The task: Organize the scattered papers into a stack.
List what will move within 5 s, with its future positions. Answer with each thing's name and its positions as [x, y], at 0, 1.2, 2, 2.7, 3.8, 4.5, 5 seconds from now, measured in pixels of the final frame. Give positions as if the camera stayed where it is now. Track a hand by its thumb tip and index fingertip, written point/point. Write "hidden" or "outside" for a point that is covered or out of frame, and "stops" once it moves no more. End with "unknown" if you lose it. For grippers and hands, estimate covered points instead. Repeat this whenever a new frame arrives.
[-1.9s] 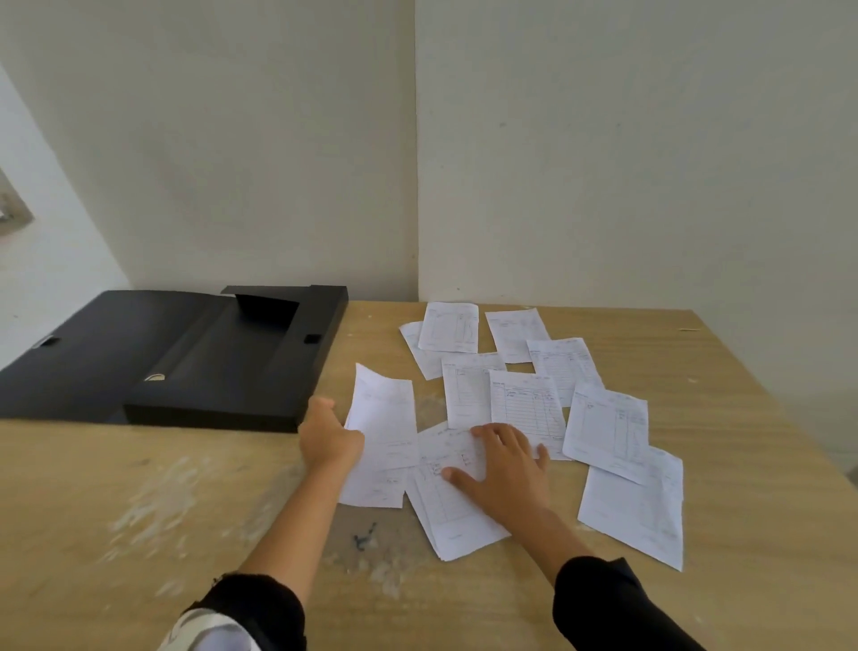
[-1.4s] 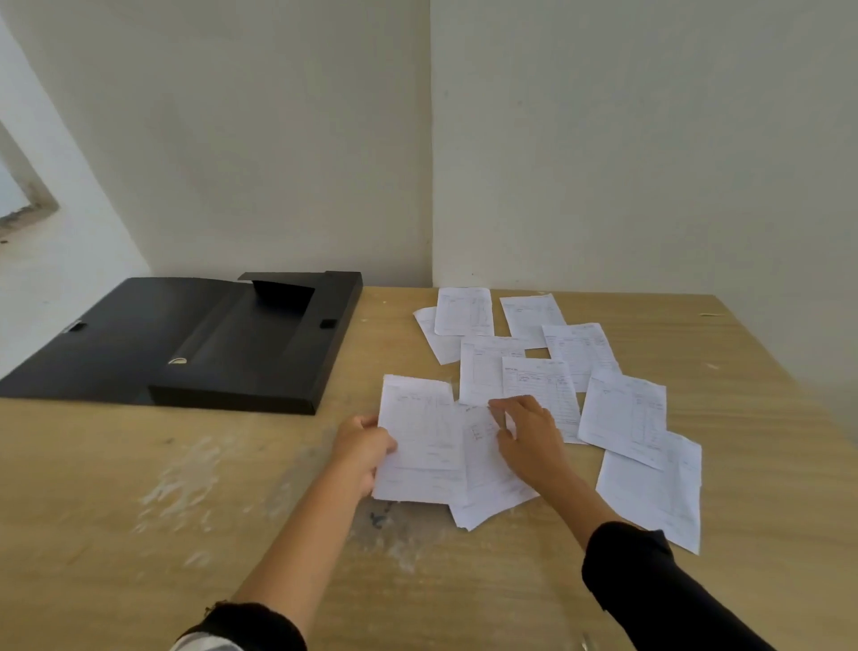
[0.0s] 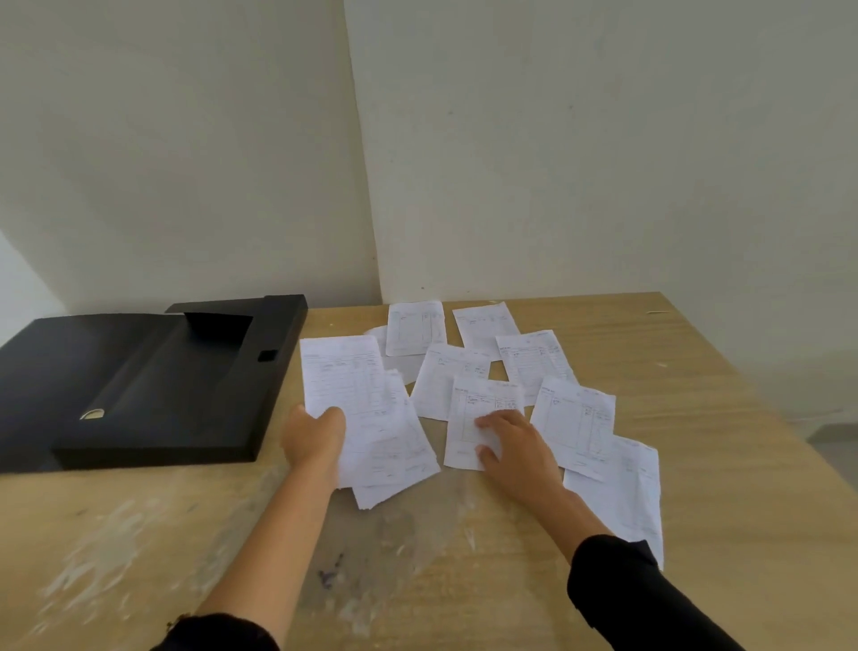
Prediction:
stack of white papers: [355, 413] [459, 425] [430, 410] [470, 389] [449, 362] [445, 339] [443, 325]
left hand: [334, 418]/[334, 409] [460, 420]/[405, 381] [410, 402]/[398, 385] [431, 386]/[442, 365] [404, 356]/[386, 332] [396, 323]/[412, 327] [402, 341]/[410, 316]
right hand: [481, 443]/[479, 417] [549, 437]/[548, 416] [537, 469]/[591, 447] [485, 381]/[511, 384] [473, 357]/[500, 340] [459, 339]/[463, 329] [466, 331]/[475, 303]

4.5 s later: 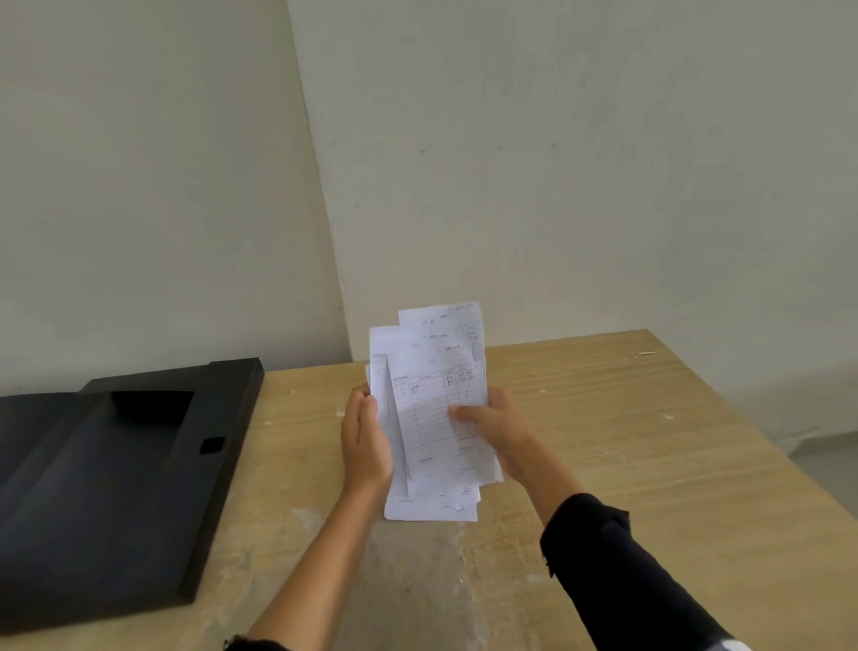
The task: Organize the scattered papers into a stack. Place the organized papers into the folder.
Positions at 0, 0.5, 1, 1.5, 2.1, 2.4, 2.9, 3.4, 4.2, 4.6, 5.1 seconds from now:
stack of white papers: [432, 413] [430, 405] [441, 450] [439, 443] [434, 436] [433, 441] [431, 427] [431, 421] [111, 453] [90, 463] [139, 469]
left hand: [371, 400]/[392, 404] [381, 426]/[390, 397] [402, 456]/[405, 415] [407, 447]/[395, 406] [407, 439]/[406, 414] [411, 440]/[409, 417] [407, 446]/[404, 426] [405, 446]/[403, 430] [96, 457]/[118, 445] [58, 476]/[81, 460] [150, 466]/[142, 448]
right hand: [448, 412]/[451, 400] [458, 409]/[466, 374] [476, 458]/[478, 402] [482, 450]/[478, 390] [476, 434]/[474, 372] [474, 426]/[448, 378] [464, 443]/[460, 413] [462, 450]/[458, 433] [163, 467]/[173, 428] [193, 459]/[194, 431] [198, 463]/[214, 428]

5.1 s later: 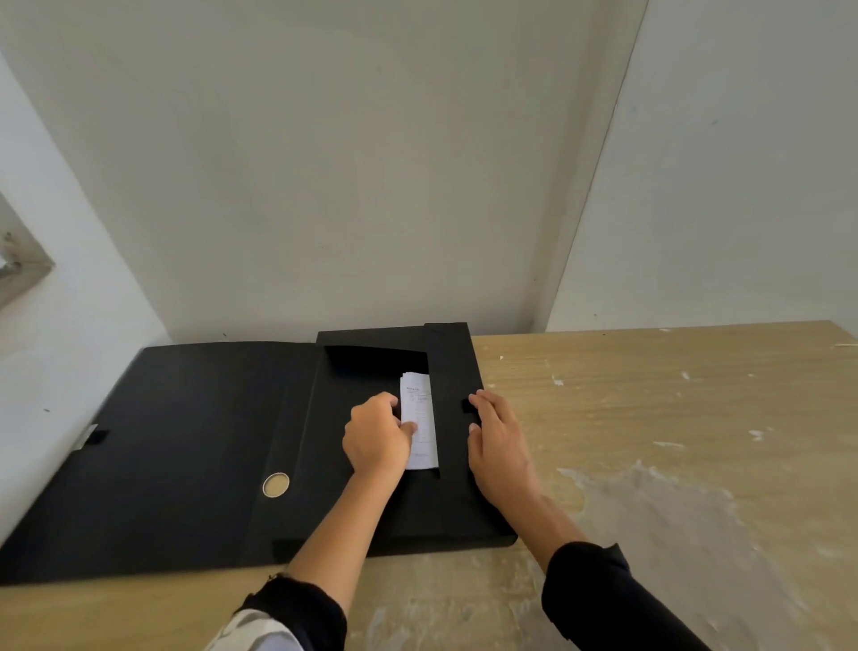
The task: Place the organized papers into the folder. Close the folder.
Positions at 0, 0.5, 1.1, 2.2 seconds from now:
black box folder: [308, 450] [308, 450] [308, 450] [409, 408]
left hand: [412, 418]/[394, 400] [344, 426]/[356, 412] [242, 533]/[134, 565] [314, 544]/[333, 484]
right hand: [475, 419]/[476, 388] [463, 422]/[457, 396] [417, 489]/[411, 470] [493, 429]/[499, 397]

